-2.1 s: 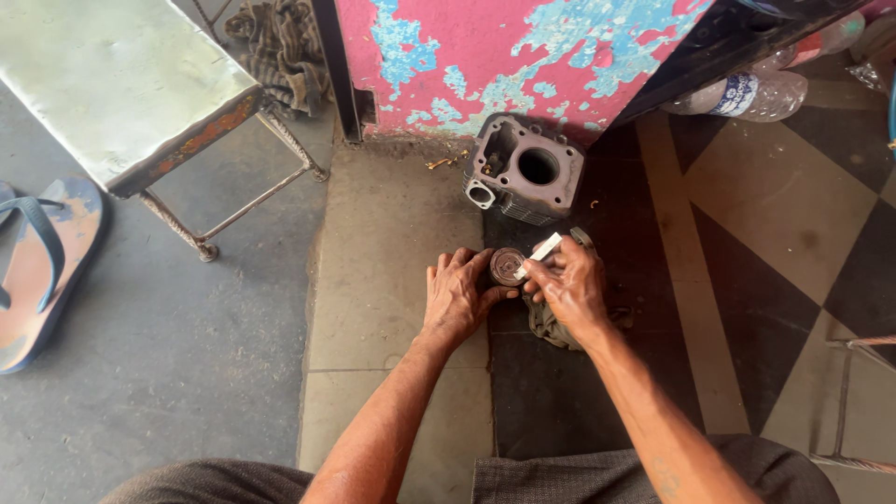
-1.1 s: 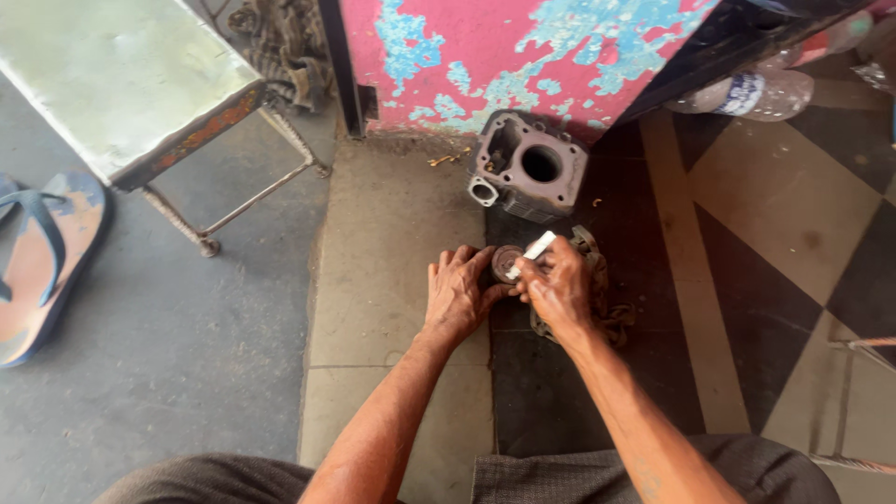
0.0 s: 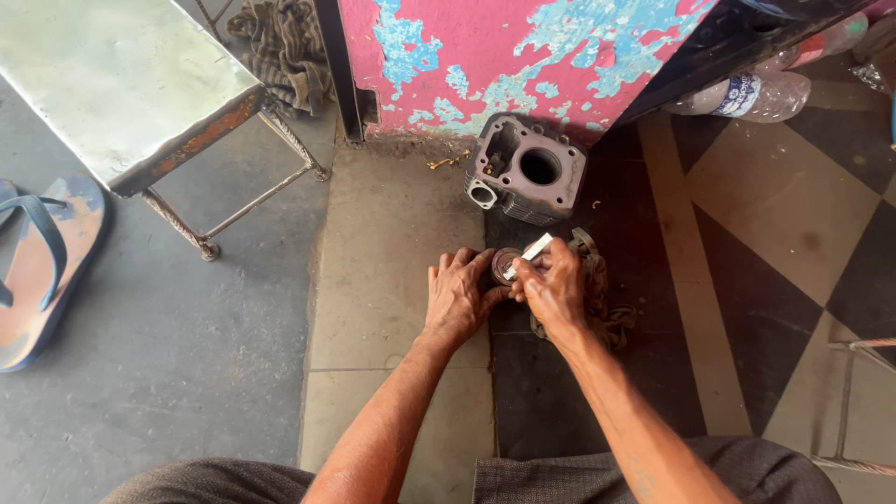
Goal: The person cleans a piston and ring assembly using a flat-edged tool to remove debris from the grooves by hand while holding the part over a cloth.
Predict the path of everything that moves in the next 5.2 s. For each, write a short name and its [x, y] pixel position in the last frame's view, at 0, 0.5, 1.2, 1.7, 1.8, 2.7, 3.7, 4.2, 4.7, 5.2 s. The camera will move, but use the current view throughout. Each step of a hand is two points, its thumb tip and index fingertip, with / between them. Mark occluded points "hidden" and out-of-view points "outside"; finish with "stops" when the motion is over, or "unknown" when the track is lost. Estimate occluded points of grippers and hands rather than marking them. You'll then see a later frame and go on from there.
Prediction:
small metal piston: [507, 266] [507, 264] [512, 266] [510, 267] [511, 268] [513, 266] [493, 252] [484, 257] stops
flat white scraper blade: [531, 253] [531, 253] [540, 241] [531, 234] [534, 233] [541, 245] [576, 272] [550, 264] [535, 259] [512, 258]
left hand: [511, 293]/[495, 250] [511, 292]/[495, 249] [517, 296]/[495, 250] [516, 296]/[496, 251] [516, 295]/[495, 251] [516, 293]/[495, 249] [501, 280]/[482, 237] [477, 288]/[480, 234] [494, 288]/[474, 240] [498, 290]/[475, 243]
right hand: [521, 261]/[533, 260] [524, 261]/[533, 258] [529, 247]/[538, 251] [525, 241]/[531, 243] [524, 239]/[527, 240] [529, 252]/[530, 255] [570, 273]/[584, 250] [565, 271]/[558, 262] [544, 270]/[531, 264] [520, 272]/[513, 261]

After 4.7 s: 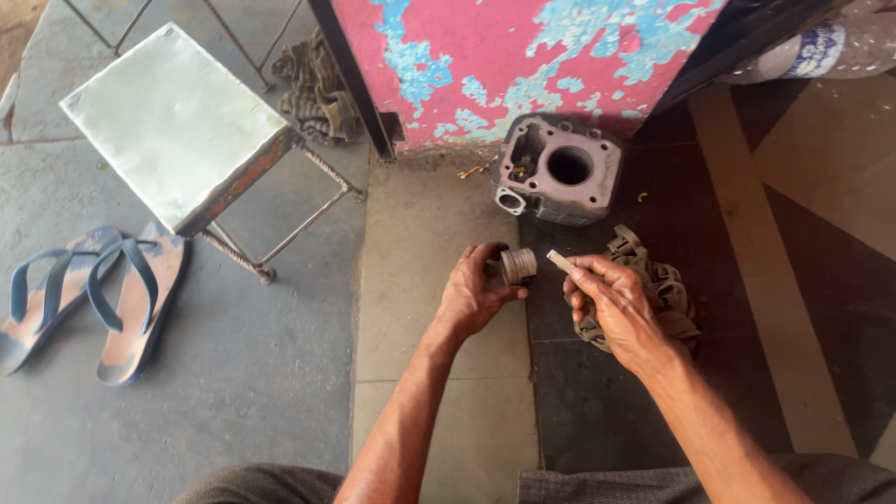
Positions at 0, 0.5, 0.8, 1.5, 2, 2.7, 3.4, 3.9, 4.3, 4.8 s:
flat white scraper blade: [563, 263] [536, 264] [524, 268] [519, 269] [512, 249] [530, 263] [523, 261] [521, 247] [553, 276] [541, 274]
right hand: [572, 274]/[560, 268] [545, 278]/[539, 266] [529, 290]/[523, 262] [523, 292]/[522, 263] [519, 275]/[517, 249] [536, 281]/[530, 249] [527, 288]/[528, 254] [527, 280]/[528, 248] [553, 301]/[552, 270] [543, 296]/[542, 264]

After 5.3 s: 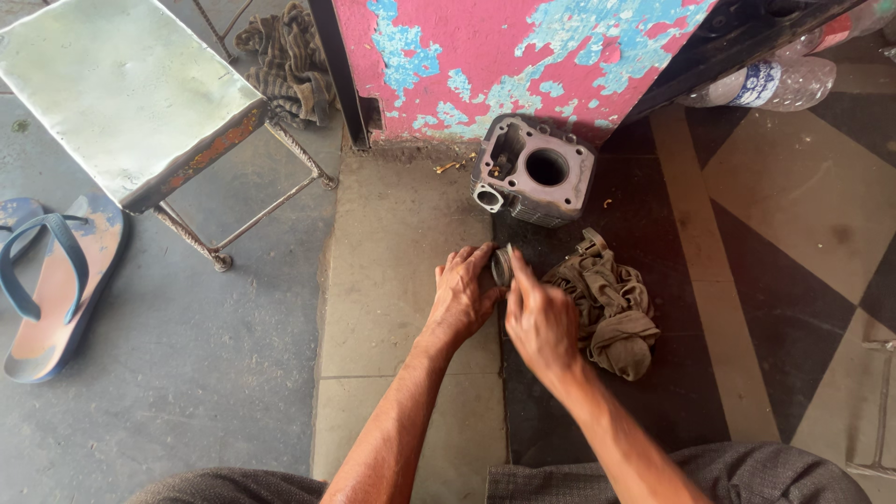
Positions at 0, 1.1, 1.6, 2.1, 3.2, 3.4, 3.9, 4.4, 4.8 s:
small metal piston: [503, 267] [511, 263] [511, 269] [512, 269] [510, 263] [508, 263] [509, 268] [509, 258] [510, 250]
flat white scraper blade: [511, 255] [518, 259] [532, 276] [529, 274] [516, 257] [515, 248] [515, 259] [515, 245] [517, 243]
right hand: [515, 287]/[517, 253] [517, 292]/[517, 254] [532, 300]/[531, 268] [532, 298]/[531, 265] [517, 288]/[517, 247] [517, 285]/[519, 248] [515, 294]/[521, 254] [518, 284]/[519, 245] [518, 277]/[520, 241]

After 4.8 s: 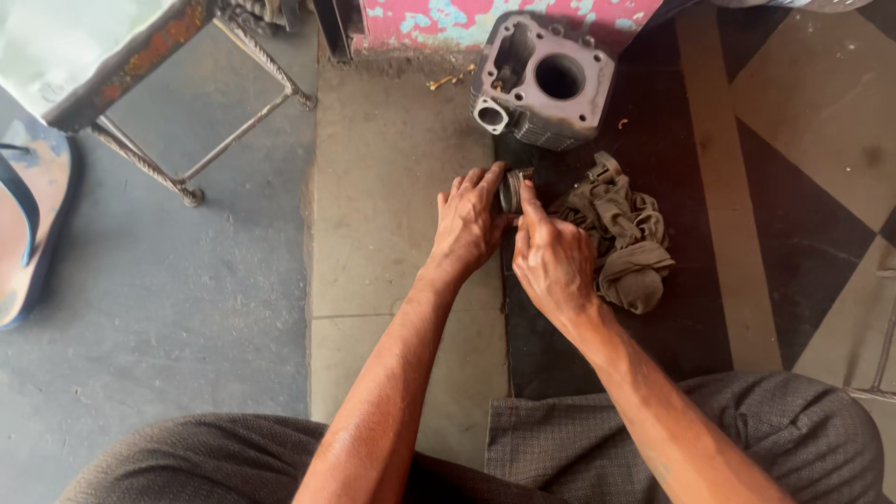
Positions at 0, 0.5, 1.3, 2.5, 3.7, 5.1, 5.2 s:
flat white scraper blade: [522, 182] [511, 166] [515, 170] hidden hidden [525, 199] [524, 199]
right hand: [523, 220]/[526, 179] [518, 211]/[521, 167] [518, 207]/[521, 165] [531, 477]/[532, 470] [509, 175]/[521, 177] [523, 225]/[525, 195] [522, 224]/[524, 195]

